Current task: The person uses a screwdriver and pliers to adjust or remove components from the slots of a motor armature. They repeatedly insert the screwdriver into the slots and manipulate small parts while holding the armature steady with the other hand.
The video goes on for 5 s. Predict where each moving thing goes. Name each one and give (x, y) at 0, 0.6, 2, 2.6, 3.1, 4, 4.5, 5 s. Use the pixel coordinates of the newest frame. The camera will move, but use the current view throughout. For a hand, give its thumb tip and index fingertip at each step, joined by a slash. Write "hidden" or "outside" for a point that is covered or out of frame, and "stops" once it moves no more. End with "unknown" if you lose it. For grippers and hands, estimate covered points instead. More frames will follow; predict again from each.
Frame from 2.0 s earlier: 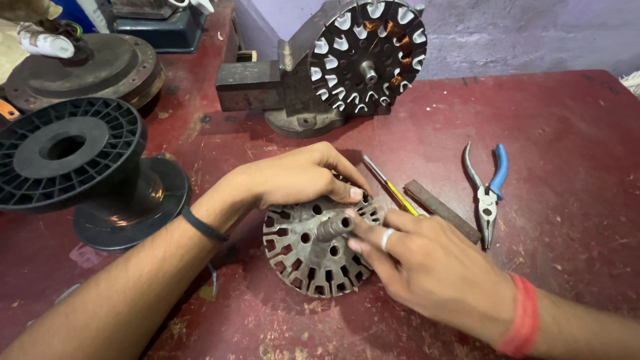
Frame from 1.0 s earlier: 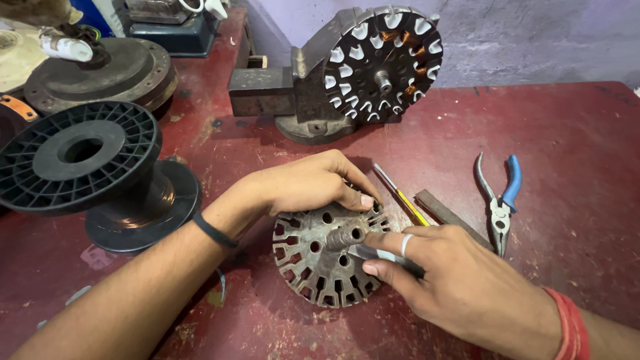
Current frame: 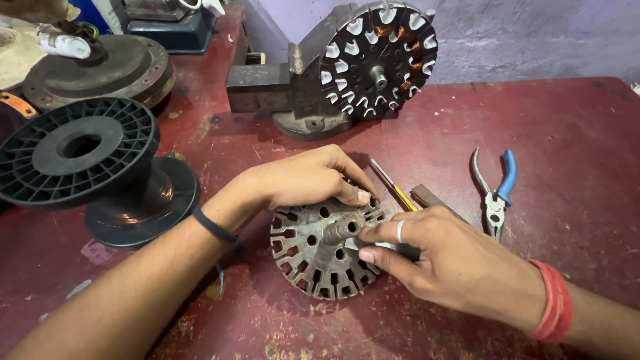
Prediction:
broken hacksaw blade piece: (388, 249) (384, 257) (363, 224) (376, 241) (393, 241) (387, 237) (389, 237) (395, 236)
left hand: (365, 202)/(378, 199) (365, 202)/(376, 201) (365, 193)/(363, 202) (364, 192)/(364, 201) (367, 191)/(363, 203) (357, 174)/(349, 195) (358, 171)/(359, 178) (359, 173)/(348, 190)
right hand: (364, 261)/(371, 252) (362, 269)/(348, 250) (377, 246)/(366, 216) (377, 256)/(367, 227) (381, 251)/(363, 220) (383, 246)/(362, 216) stops

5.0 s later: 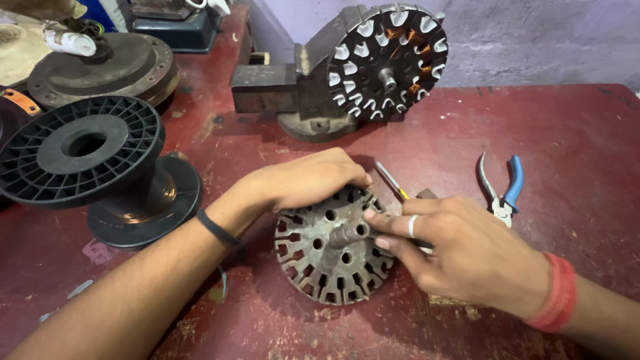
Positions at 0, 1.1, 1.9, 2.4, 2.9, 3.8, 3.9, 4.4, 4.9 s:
broken hacksaw blade piece: (402, 239) (397, 235) (383, 229) (386, 234) (393, 242) (390, 239) (398, 248) (397, 230) (454, 183)
left hand: (366, 175)/(354, 193) (365, 181)/(360, 199) (365, 180)/(357, 198) (363, 181)/(362, 198) (364, 178)/(357, 196) (368, 181)/(364, 198) (367, 183)/(358, 200) (365, 181)/(367, 194) (351, 170)/(374, 195)
right hand: (387, 247)/(369, 221) (384, 242)/(365, 218) (385, 241)/(372, 213) (378, 243)/(363, 215) (383, 249)/(368, 220) (379, 246)/(361, 218) (380, 246)/(362, 213) (381, 237)/(367, 211) (450, 187)/(460, 155)

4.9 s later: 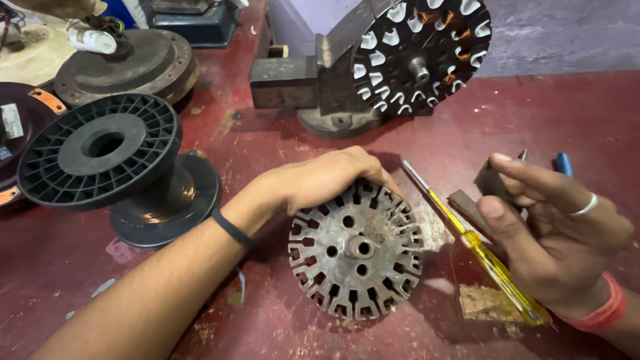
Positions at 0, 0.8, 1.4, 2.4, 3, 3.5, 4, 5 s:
broken hacksaw blade piece: (497, 190) (489, 191) (436, 252) (423, 270) (415, 262) (418, 256) (412, 260) (416, 266)
left hand: (378, 173)/(403, 200) (396, 220)/(421, 204) (399, 193)/(414, 203) (394, 224)/(412, 209) (394, 217)/(407, 205) (388, 209)/(405, 200) (389, 210)/(408, 202) (394, 215)/(413, 203)
right hand: (492, 194)/(506, 159) (479, 199)/(502, 164) (435, 262)/(426, 238) (416, 295)/(407, 255) (420, 284)/(406, 253) (409, 262)/(399, 235) (414, 279)/(404, 249) (411, 274)/(401, 250)

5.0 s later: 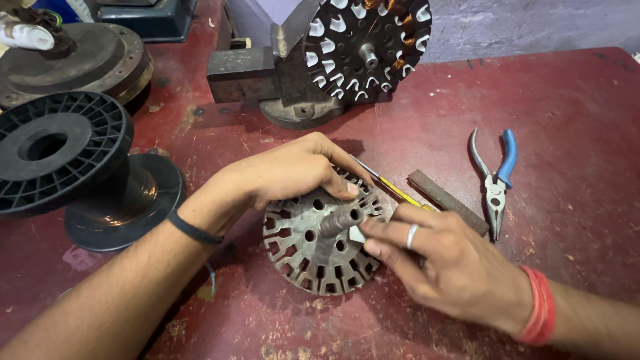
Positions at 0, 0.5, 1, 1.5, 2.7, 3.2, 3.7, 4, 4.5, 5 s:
broken hacksaw blade piece: (375, 242) (385, 241) (388, 229) (386, 228) (390, 231) (376, 219) (372, 211) (371, 209) (430, 201) (426, 168)
left hand: (354, 196)/(372, 184) (348, 194)/(363, 184) (340, 212)/(363, 184) stops
right hand: (370, 250)/(360, 228) (372, 252)/(357, 221) (377, 244)/(371, 214) (377, 242)/(364, 207) (372, 235)/(363, 212) (382, 242)/(373, 209) (381, 233)/(371, 203) (386, 235)/(372, 201) (411, 191)/(389, 181) (421, 152)/(413, 139)

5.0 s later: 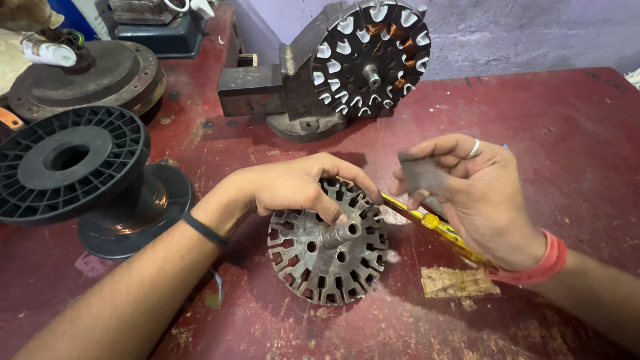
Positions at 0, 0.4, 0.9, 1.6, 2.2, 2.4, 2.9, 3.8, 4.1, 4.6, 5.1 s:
broken hacksaw blade piece: (425, 182) (411, 162) (417, 160) (420, 167) (421, 163) (419, 168) (421, 161) (411, 167) (402, 269) (394, 244) (388, 211)
left hand: (340, 229)/(379, 204) (343, 230)/(377, 204) (343, 232)/(376, 208) (345, 229)/(366, 205) (345, 230)/(368, 205) (346, 231)/(366, 206) (347, 230)/(370, 202) stops
right hand: (420, 166)/(412, 154) (398, 177)/(395, 189) (380, 198)/(380, 210) (378, 200)/(380, 219) (383, 199)/(380, 217) (381, 202)/(382, 220) (380, 197)/(375, 212) (371, 202)/(368, 207) (378, 233)/(378, 221) (408, 216)/(399, 194) (392, 219)/(394, 204)

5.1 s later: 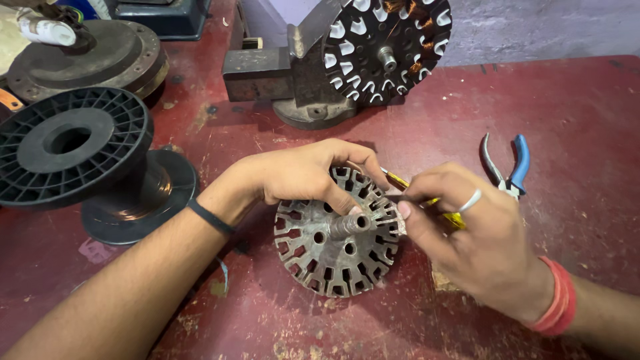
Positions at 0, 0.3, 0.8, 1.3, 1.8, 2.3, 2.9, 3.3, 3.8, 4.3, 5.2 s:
broken hacksaw blade piece: (402, 200) (386, 212) (393, 215) (388, 215) (386, 203) (400, 238) (406, 241) (406, 232) (409, 233) (403, 243) (430, 167)
left hand: (354, 222)/(385, 193) (355, 221)/(384, 193) (356, 217)/(381, 190) (355, 222)/(382, 191) (356, 221)/(381, 188) (350, 221)/(380, 190) (350, 215)/(386, 186) (352, 215)/(386, 184) (352, 219)/(388, 185) (350, 218)/(385, 184) (360, 156)/(383, 114)
right hand: (406, 208)/(409, 193) (382, 244)/(369, 214) (396, 251)/(378, 220) (392, 251)/(379, 216) (391, 234)/(380, 197) (382, 249)/(365, 216) (387, 249)/(372, 220) (386, 244)/(371, 212) (390, 241)/(376, 207) (382, 250)/(369, 219) (412, 168)/(419, 144)

